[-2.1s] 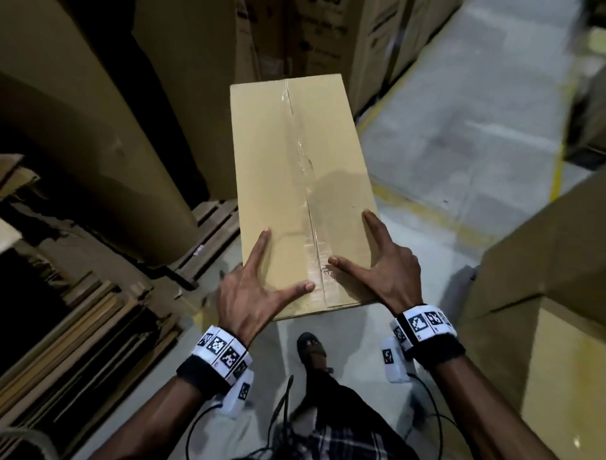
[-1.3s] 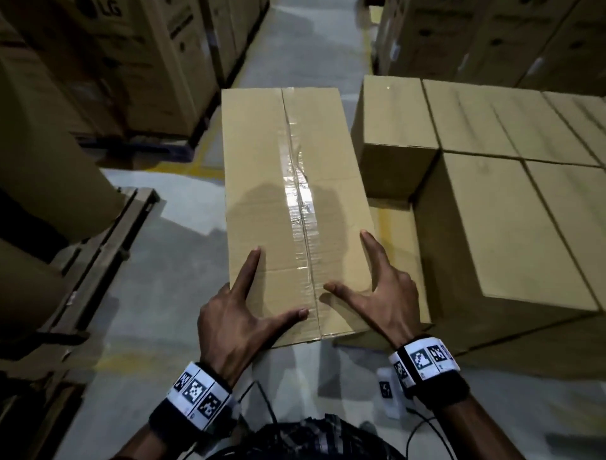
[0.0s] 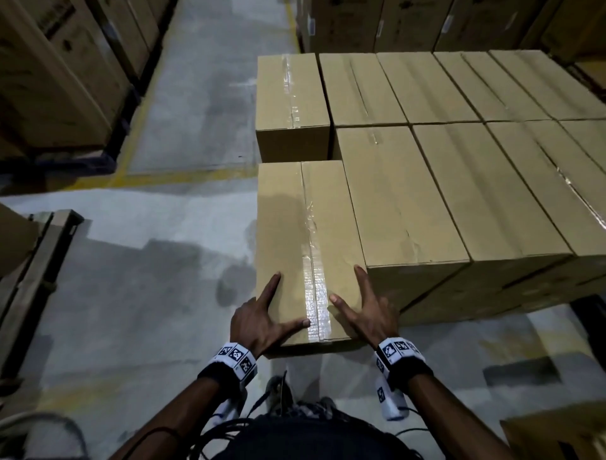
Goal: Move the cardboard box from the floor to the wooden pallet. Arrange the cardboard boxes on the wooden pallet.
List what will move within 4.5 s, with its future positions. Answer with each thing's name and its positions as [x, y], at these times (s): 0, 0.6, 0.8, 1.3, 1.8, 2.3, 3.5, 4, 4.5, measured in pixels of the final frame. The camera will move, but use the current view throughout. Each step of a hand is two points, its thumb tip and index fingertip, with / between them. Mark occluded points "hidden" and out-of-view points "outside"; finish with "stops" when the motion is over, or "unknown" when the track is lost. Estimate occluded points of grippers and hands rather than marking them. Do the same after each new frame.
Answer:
taped brown cardboard box: [309, 247] [309, 246] [309, 242] [306, 211] [305, 199] [306, 196] [300, 204] stops
left hand: [310, 318]/[276, 270] [287, 359]/[280, 290] [289, 347]/[281, 282] [277, 302]/[279, 246] [279, 288]/[280, 234] [279, 285]/[280, 230] [263, 306]/[265, 313] unknown
right hand: [334, 293]/[360, 264] [353, 347]/[355, 286] [356, 336]/[350, 275] [352, 297]/[345, 241] [352, 285]/[343, 230] [353, 282]/[343, 228] [424, 301]/[447, 304] [413, 280]/[412, 285] [409, 270]/[408, 272]

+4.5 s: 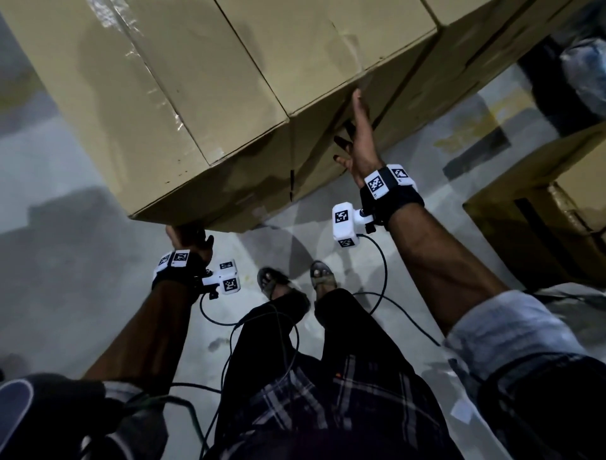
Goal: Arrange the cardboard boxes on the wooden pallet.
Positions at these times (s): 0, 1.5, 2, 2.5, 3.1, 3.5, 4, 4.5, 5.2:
left hand: [196, 230]/[189, 229] [205, 224]/[221, 232] [426, 199]/[408, 192] outside/[596, 26] outside outside outside outside outside
right hand: [350, 91]/[350, 97] [395, 133]/[382, 147] [519, 140]/[484, 154] [597, 74]/[548, 97] [564, 30]/[524, 58] [515, 32]/[483, 43] [510, 28]/[479, 46] [601, 13]/[560, 37] outside/[534, 41]

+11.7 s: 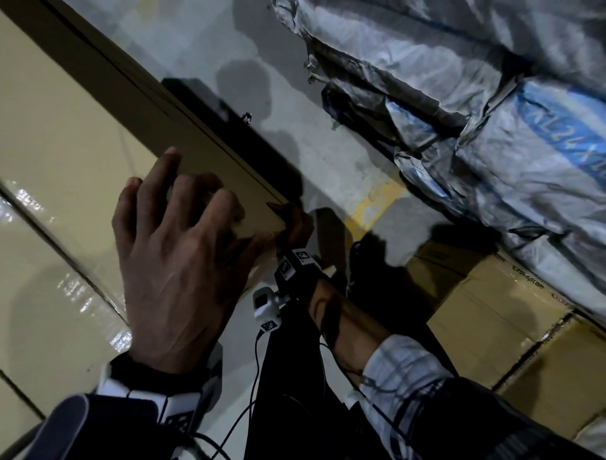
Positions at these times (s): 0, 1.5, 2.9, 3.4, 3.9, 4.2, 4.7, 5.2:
left hand: [272, 234]/[226, 226] [77, 456]/[12, 398] outside outside outside outside outside outside
right hand: [279, 208]/[267, 208] [93, 377]/[19, 279] outside/[23, 380] [75, 424]/[28, 373] outside/[8, 379] outside outside outside

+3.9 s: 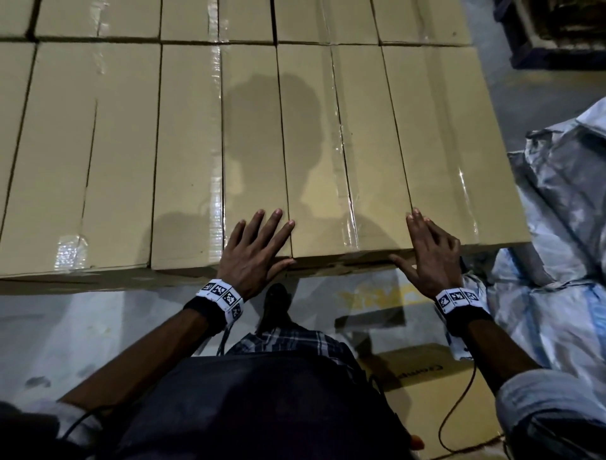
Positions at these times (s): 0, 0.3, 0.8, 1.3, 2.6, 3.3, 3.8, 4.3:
left hand: [291, 260]/[286, 222] [281, 258]/[278, 219] [142, 277]/[124, 233] [102, 298]/[100, 250] outside outside outside outside
right hand: [393, 252]/[412, 215] [378, 225]/[392, 199] [161, 272]/[157, 225] [143, 269]/[138, 239] outside outside outside outside

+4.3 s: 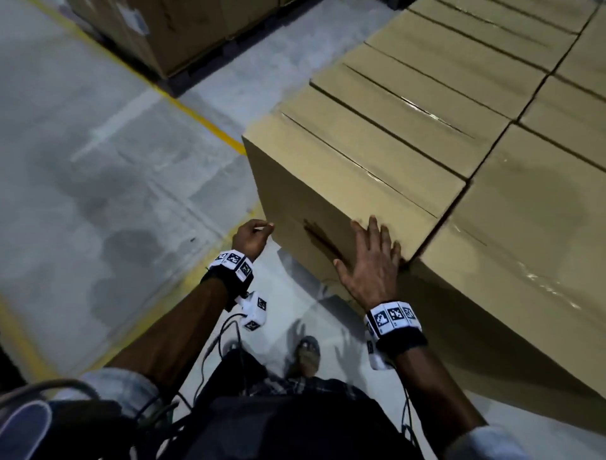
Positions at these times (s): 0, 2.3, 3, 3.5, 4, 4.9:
left hand: [274, 226]/[270, 229] [262, 178]/[266, 178] [268, 178]/[277, 182] [269, 180]/[276, 182] [265, 186]/[269, 184] [213, 149]/[217, 156]
right hand: [337, 259]/[358, 220] [254, 187]/[262, 185] [330, 241]/[325, 233] [331, 240]/[327, 233] [327, 241]/[325, 239] [200, 119]/[207, 125]

